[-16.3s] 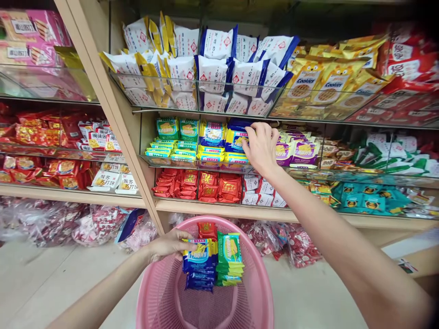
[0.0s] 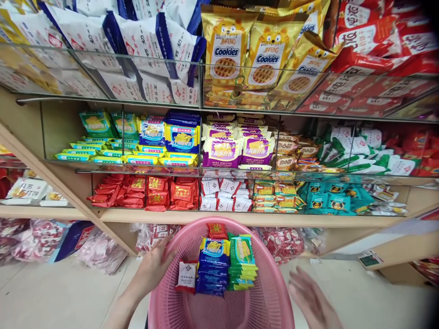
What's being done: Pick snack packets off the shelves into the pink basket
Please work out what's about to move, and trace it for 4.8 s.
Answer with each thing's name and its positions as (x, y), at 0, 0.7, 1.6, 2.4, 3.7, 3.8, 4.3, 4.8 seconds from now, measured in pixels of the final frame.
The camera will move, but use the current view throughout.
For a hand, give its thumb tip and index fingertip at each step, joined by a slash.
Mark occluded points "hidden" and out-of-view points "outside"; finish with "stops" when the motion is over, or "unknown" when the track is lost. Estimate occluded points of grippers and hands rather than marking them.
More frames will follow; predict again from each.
small white and red snack packet: hidden (230, 185) (230, 186) (180, 262) (185, 277) stops
left hand: (174, 248)/(174, 236) (173, 282)/(169, 259) (172, 284)/(172, 267) (163, 287)/(147, 267) (163, 287)/(142, 269) (163, 287)/(143, 268) (164, 289)/(146, 269) (165, 290)/(147, 270)

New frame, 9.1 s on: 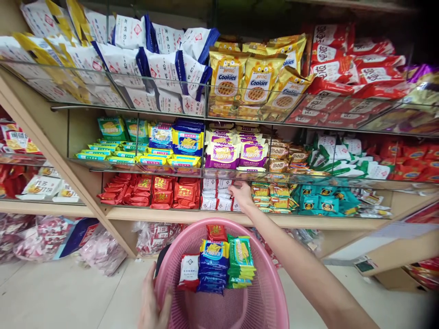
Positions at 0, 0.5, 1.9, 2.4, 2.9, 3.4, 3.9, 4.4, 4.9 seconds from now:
small white and red snack packet: hidden (231, 187) (184, 262) (187, 270) (188, 266) (185, 267) stops
right hand: (229, 185)/(233, 182) (225, 183)/(227, 185) (187, 262)/(188, 255) (189, 273)/(186, 264) (185, 265)/(184, 257) (177, 274)/(181, 254) (188, 281)/(181, 247) (188, 291)/(183, 243) (174, 290)/(181, 239)

